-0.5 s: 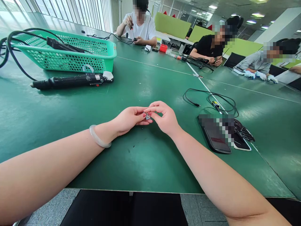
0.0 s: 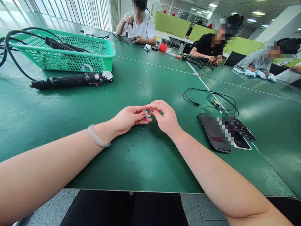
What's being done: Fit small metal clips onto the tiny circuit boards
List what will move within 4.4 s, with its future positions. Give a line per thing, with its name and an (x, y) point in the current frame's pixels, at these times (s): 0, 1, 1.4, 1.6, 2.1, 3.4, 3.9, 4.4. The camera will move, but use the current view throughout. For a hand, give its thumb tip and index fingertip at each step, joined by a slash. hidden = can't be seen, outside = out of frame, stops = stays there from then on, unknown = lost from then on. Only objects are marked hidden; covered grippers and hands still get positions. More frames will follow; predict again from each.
tiny circuit board: (147, 114) (141, 107) (145, 108) stops
left hand: (148, 114)/(153, 111) (142, 106)/(141, 103) (147, 109)/(145, 105) (148, 110)/(146, 106) (150, 111)/(146, 107) stops
right hand: (152, 108)/(144, 109) (146, 116)/(144, 116) (149, 109)/(148, 111) (150, 109)/(148, 112) (148, 111)/(149, 107) (147, 112)/(145, 109) stops

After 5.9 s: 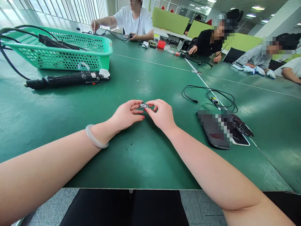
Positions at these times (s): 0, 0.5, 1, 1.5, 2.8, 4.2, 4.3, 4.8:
tiny circuit board: (143, 105) (143, 106) (140, 108) (103, 110) (58, 117) hidden hidden hidden
tiny circuit board: hidden hidden hidden hidden hidden (138, 102) (140, 104) (145, 108)
small metal clip: hidden hidden hidden hidden hidden (144, 113) (145, 110) (148, 106)
left hand: (145, 118)/(144, 103) (145, 115)/(144, 103) (142, 109)/(141, 106) (107, 114)/(107, 110) (63, 118)/(69, 117) (139, 100)/(141, 98) (142, 104)/(145, 100) (147, 112)/(150, 103)
right hand: (146, 108)/(144, 106) (146, 108)/(145, 106) (140, 111)/(142, 110) (140, 109)/(144, 105) (147, 103)/(147, 105) (143, 110)/(143, 112) (145, 106)/(146, 108) (147, 103)/(148, 108)

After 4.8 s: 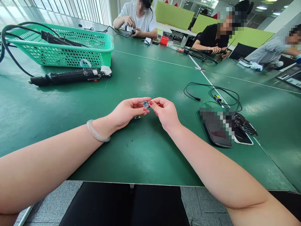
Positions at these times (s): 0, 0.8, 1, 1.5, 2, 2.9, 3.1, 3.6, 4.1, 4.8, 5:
tiny circuit board: (146, 105) (144, 103) (143, 103) (145, 104) (145, 106) (138, 101) (139, 102) (145, 108) (148, 110) (141, 104) (142, 106)
small metal clip: (144, 114) (144, 114) (144, 114) (144, 114) (144, 114) (143, 115) (145, 112) (146, 105) hidden hidden hidden
left hand: (148, 109)/(151, 100) (149, 106)/(150, 100) (148, 105)/(149, 99) (150, 110)/(150, 98) (147, 111)/(150, 101) (141, 104)/(142, 97) (143, 106)/(144, 99) (150, 111)/(152, 107) (146, 110)/(150, 109) (139, 103)/(141, 100) (141, 105)/(145, 103)
right hand: (148, 100)/(149, 105) (146, 103)/(147, 107) (147, 105)/(146, 104) (148, 104)/(148, 105) (148, 105)/(148, 107) (144, 114)/(143, 116) (147, 110)/(145, 114) (150, 103)/(146, 108) (150, 105)/(143, 108) (147, 114)/(147, 116) (148, 110)/(147, 114)

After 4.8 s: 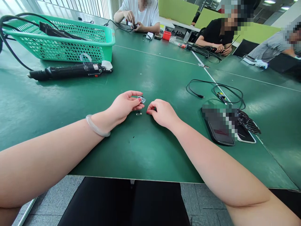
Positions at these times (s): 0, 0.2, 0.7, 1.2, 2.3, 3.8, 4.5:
tiny circuit board: (142, 100) (144, 102) (147, 106) (147, 106) (141, 97) (145, 98) (141, 98)
left hand: (141, 99)/(143, 95) (143, 101)/(146, 99) (149, 104)/(151, 106) (149, 103)/(150, 105) (141, 96)/(140, 93) (145, 100)/(146, 95) (146, 100)/(147, 94)
right hand: (148, 111)/(148, 113) (150, 106)/(148, 110) (150, 102)/(149, 108) (149, 103)/(149, 106) (142, 113)/(140, 116) (152, 97)/(147, 99) (144, 108)/(147, 106)

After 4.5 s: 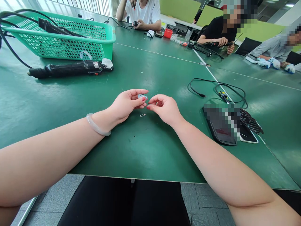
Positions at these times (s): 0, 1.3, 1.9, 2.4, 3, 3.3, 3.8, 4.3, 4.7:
tiny circuit board: (142, 97) (141, 96) (141, 97) (141, 97) (141, 97) (143, 99) (145, 102) stops
small rectangular metal clip: (142, 115) hidden (147, 105) (147, 106) (147, 106) (151, 99) (148, 101) (147, 102) (149, 100)
left hand: (147, 99)/(148, 93) (148, 99)/(146, 92) (148, 100)/(146, 93) (147, 100)/(146, 93) (147, 100)/(146, 93) (148, 102)/(147, 96) (150, 107)/(150, 101) (150, 108)/(150, 101) (151, 106)/(150, 100)
right hand: (146, 107)/(148, 104) (152, 106)/(148, 110) (154, 107)/(145, 107) (151, 108)/(147, 109) (151, 106)/(145, 107) (153, 101)/(150, 98) (150, 101)/(146, 100) (149, 102)/(146, 102) (151, 98)/(146, 100)

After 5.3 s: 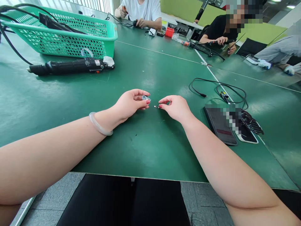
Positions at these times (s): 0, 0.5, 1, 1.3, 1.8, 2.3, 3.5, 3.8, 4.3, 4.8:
small rectangular metal clip: (156, 107) (157, 101) (151, 102) (150, 102) (150, 102) hidden hidden hidden hidden hidden
left hand: (151, 102)/(150, 96) (151, 103)/(150, 98) (154, 107)/(151, 100) (153, 107)/(150, 100) (154, 108)/(152, 101) (154, 107)/(153, 101) (154, 109)/(153, 101) (155, 110)/(153, 101) (154, 110)/(152, 101) (154, 107)/(153, 100)
right hand: (159, 105)/(159, 104) (159, 101)/(158, 104) (151, 102)/(151, 104) (148, 103)/(151, 104) (150, 104)/(151, 105) (149, 102)/(150, 104) (150, 102)/(152, 104) (150, 104)/(152, 105) (150, 103)/(153, 106) (151, 97)/(154, 103)

